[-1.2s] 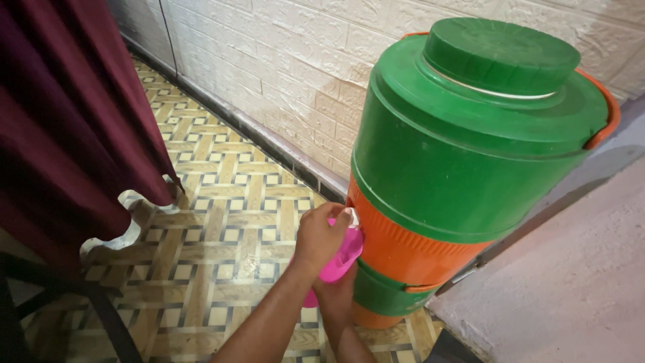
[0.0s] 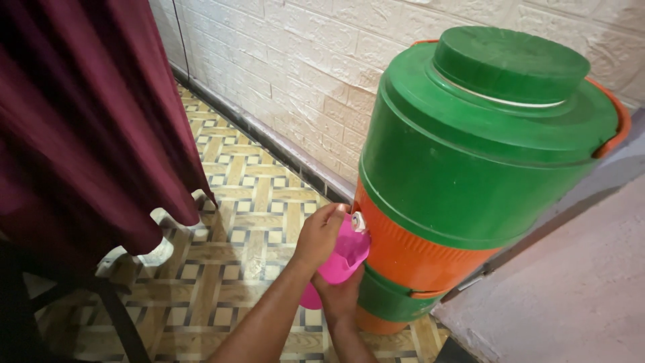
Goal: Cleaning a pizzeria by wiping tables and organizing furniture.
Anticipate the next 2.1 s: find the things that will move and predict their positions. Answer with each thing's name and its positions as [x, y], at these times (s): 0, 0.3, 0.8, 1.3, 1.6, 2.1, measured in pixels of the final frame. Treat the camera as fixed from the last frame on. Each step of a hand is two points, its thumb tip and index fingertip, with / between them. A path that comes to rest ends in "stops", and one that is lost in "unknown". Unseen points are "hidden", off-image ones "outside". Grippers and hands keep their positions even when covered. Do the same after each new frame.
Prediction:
left hand: [341, 209]/[346, 208] [342, 209]/[347, 208] [342, 208]/[346, 210] [344, 211]/[345, 209] [344, 210]/[346, 210] [314, 196]/[333, 200]

